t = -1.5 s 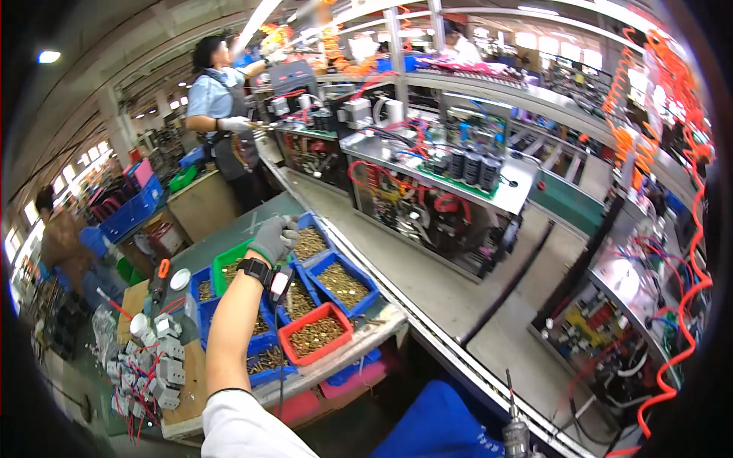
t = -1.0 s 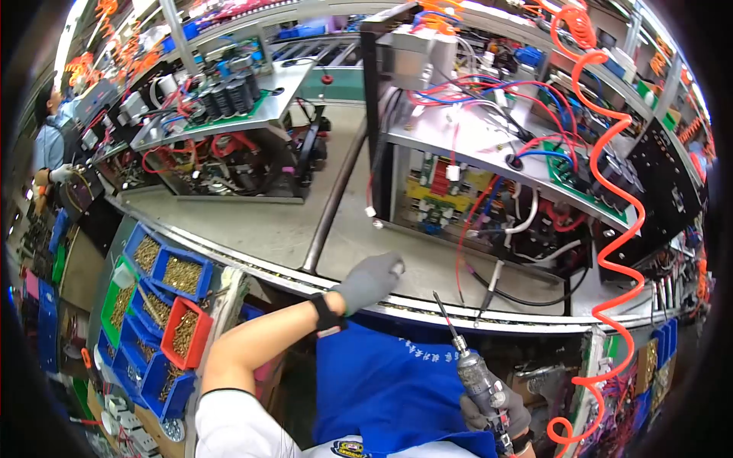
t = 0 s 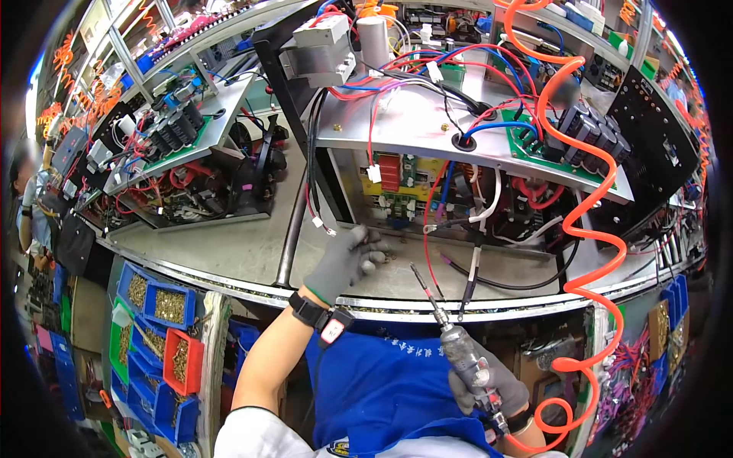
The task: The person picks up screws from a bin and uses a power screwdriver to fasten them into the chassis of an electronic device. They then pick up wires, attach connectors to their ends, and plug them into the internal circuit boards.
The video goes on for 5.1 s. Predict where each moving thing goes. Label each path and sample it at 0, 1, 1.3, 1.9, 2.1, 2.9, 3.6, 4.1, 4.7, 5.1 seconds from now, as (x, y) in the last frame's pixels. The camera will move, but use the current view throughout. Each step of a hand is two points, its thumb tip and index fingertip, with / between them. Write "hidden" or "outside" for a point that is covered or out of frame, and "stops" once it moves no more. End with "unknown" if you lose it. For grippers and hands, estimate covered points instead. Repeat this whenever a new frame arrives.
silver pneumatic screwdriver: (468, 364) (467, 369) (463, 370) (444, 337) (439, 332) (454, 297) (423, 283) (427, 293) (465, 372) (472, 367)
orange coiled air hose: (582, 206) (588, 209) (593, 202) (565, 200) (575, 198) (580, 202) (524, 196) (530, 199) (563, 192) (591, 206)
left hand: (365, 229)/(378, 232) (393, 244)/(408, 257) (393, 239)/(410, 251) (419, 178)/(424, 202) (425, 181)/(430, 205) (440, 172)/(440, 190) (449, 181)/(454, 187) (444, 192)/(446, 195) (386, 264)/(398, 255) (396, 254)/(411, 263)
right hand: (483, 380)/(448, 347) (484, 383)/(444, 350) (483, 385)/(443, 349) (455, 335)/(427, 350) (453, 324)/(422, 344) (473, 270)/(437, 282) (444, 262)/(410, 275) (451, 273)/(411, 285) (483, 389)/(448, 351) (490, 383)/(451, 353)

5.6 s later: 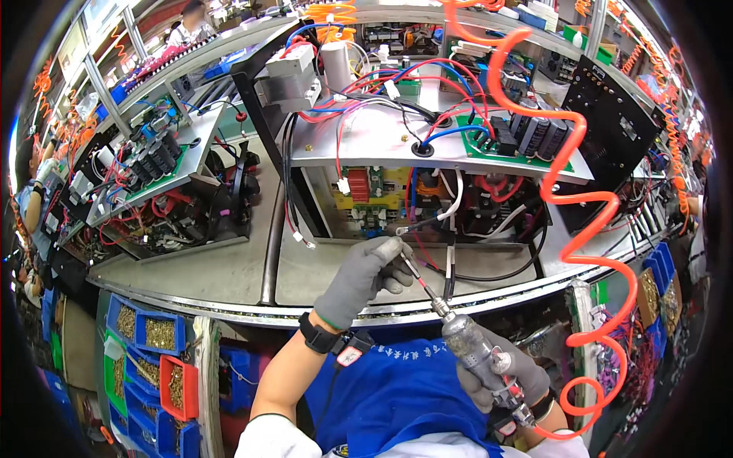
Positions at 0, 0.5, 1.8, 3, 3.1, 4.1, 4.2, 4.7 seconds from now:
silver pneumatic screwdriver: (476, 353) (475, 342) (469, 308) (411, 290) (408, 290) (396, 290) (397, 289) (475, 350)
orange coiled air hose: (564, 195) (567, 192) (517, 203) (427, 203) (431, 204) (378, 203) (391, 196) (588, 204)
white wire with ring terminal: (454, 207) (454, 207) (466, 199) hidden hidden (446, 193) stops
left hand: (393, 238)/(407, 255) (395, 222)/(403, 235) (410, 220)/(399, 209) (403, 214)/(404, 215) (404, 215)/(404, 217) (400, 224)/(397, 220) (401, 219)/(398, 216) (348, 253)/(350, 247)
right hand: (503, 364)/(452, 340) (493, 345)/(455, 331) (477, 298)/(450, 300) (409, 277)/(403, 270) (404, 276)/(400, 268) (386, 280)/(389, 259) (389, 281)/(390, 263) (496, 332)/(451, 337)

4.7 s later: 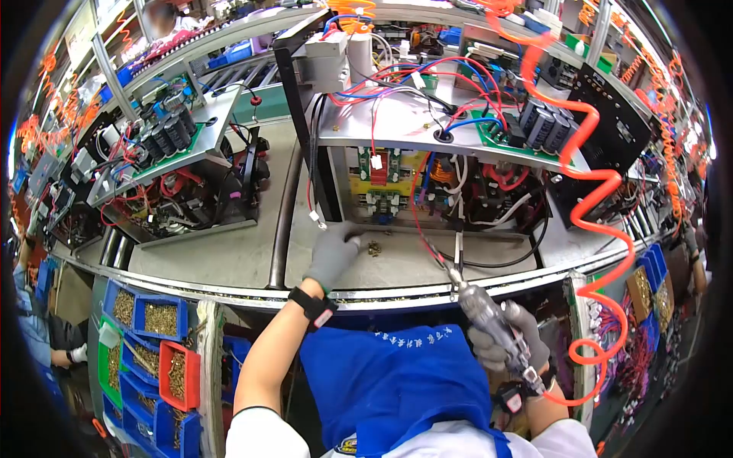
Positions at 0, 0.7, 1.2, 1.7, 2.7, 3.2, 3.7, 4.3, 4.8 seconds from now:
silver pneumatic screwdriver: (493, 323) (487, 332) (489, 323) (500, 310) (488, 303) (465, 290) (454, 292) (451, 283) (429, 308)
orange coiled air hose: (590, 189) (558, 188) (553, 195) (506, 208) (422, 189) (395, 173) (386, 171) (387, 189) (436, 201)
left hand: (362, 236)/(363, 231) (369, 235)/(365, 229) (407, 238)/(407, 231) (447, 226)/(444, 220) (449, 211)/(445, 215) (449, 202)/(443, 205) (447, 200)/(445, 203) (435, 213)/(432, 207) (371, 252)/(369, 245)
right hand: (512, 304)/(469, 312) (508, 324)/(464, 324) (510, 317)/(464, 320) (509, 308)/(480, 295) (485, 309)/(472, 284) (457, 303)/(462, 267) (445, 296)/(455, 267) (442, 293)/(443, 283) (426, 303)/(424, 282)

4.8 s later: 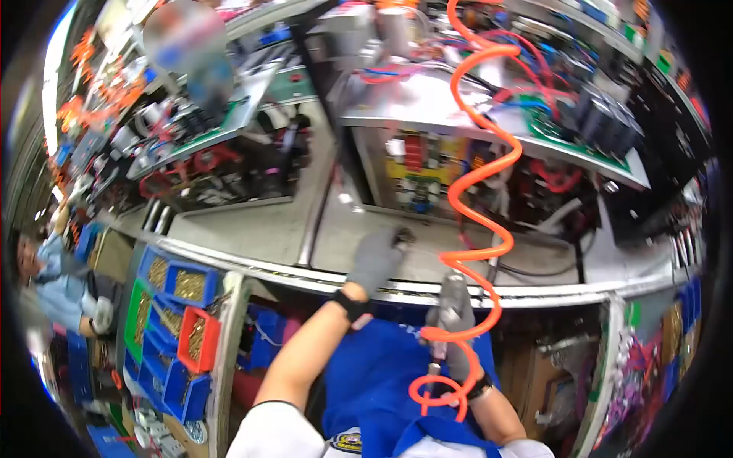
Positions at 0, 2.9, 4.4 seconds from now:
silver pneumatic screwdriver: (451, 311) hidden (488, 299)
orange coiled air hose: (475, 195) (520, 28) (453, 177)
left hand: (402, 242)/(402, 234) (386, 281)/(397, 282) (465, 202)/(461, 203)
right hand: (447, 306)/(452, 281) (422, 380)/(418, 338) (477, 317)/(477, 290)

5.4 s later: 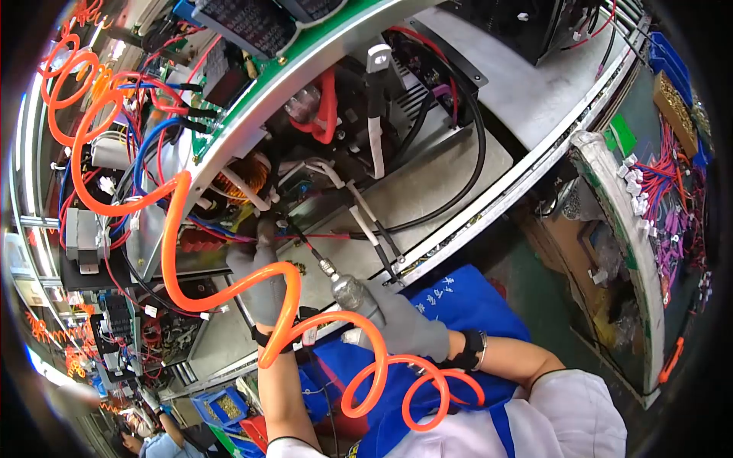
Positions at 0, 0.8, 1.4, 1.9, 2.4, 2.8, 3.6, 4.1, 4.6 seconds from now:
silver pneumatic screwdriver: (361, 307) (345, 316) (346, 315) (357, 340) (442, 373) (406, 386) (396, 383) (438, 385) (442, 389)
orange coiled air hose: (189, 286) (183, 291) (173, 289) (220, 274) (414, 80) (356, 77) (386, 149) (435, 146) (438, 135)
black cable with white sleeve: (365, 220) (365, 220) (365, 220) (365, 220) (365, 220) (365, 220) (365, 220) (365, 220) (355, 209)
small brass screw: hidden hidden hidden hidden hidden hidden (294, 314) (307, 278) (309, 279)
left hand: (265, 224)/(267, 225) (282, 225)/(274, 219) (276, 218)/(273, 209) (273, 242)/(277, 245) (284, 300)/(280, 288) (301, 281)/(296, 274) (286, 302)/(305, 295) (295, 249)/(305, 240) (361, 209)/(357, 212)
right hand: (358, 335)/(347, 286) (331, 346)/(337, 291) (329, 336)/(336, 285) (345, 360)/(344, 321) (457, 369)/(424, 363) (417, 391)/(392, 372) (396, 404)/(392, 370) (464, 409)/(424, 374) (480, 418)/(423, 380)

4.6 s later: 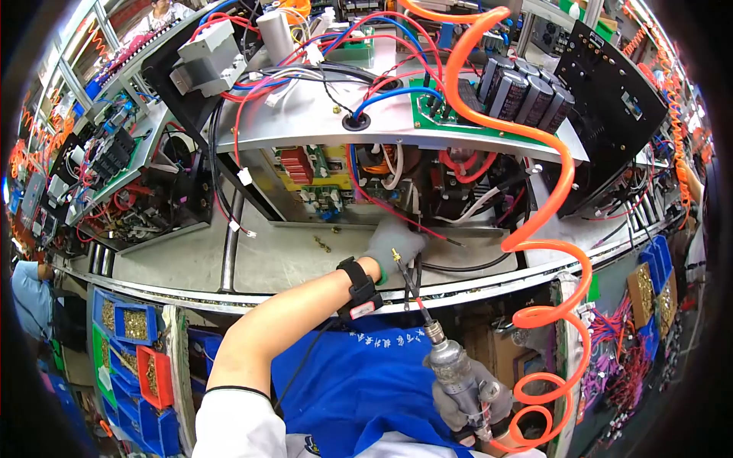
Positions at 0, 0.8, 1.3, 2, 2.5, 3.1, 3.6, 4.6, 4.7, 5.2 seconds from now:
silver pneumatic screwdriver: (456, 376) (403, 368) (386, 366) (348, 330) (322, 310) (318, 306) (300, 306) (380, 377) (380, 377) (375, 370)
orange coiled air hose: (538, 218) (505, 181) (505, 190) (461, 211) (366, 219) (382, 209) (304, 220) (495, 194) (494, 200) (497, 206)
black cable with white sleeve: (413, 235) (356, 221) (353, 217) (347, 224) (344, 224) (348, 222) (341, 222) (364, 244) stops
small brass screw: (395, 254) (334, 247) (319, 256) (295, 243) hidden hidden hidden hidden hidden hidden
left hand: (422, 237)/(412, 237) (326, 232)/(320, 224) (306, 224)/(310, 211) (299, 237)/(315, 222) (312, 238)/(307, 206) (305, 238)/(304, 201) (302, 238)/(302, 213) (312, 249)/(309, 238) (308, 251)/(309, 244) (299, 267)/(314, 277)
right hand: (493, 393)/(428, 373) (427, 378)/(387, 351) (398, 370)/(372, 354) (354, 313)/(339, 343) (309, 309)/(313, 304) (313, 304)/(310, 306) (282, 305)/(303, 283) (385, 385)/(366, 367) (383, 392)/(366, 365) (377, 387)/(358, 350)

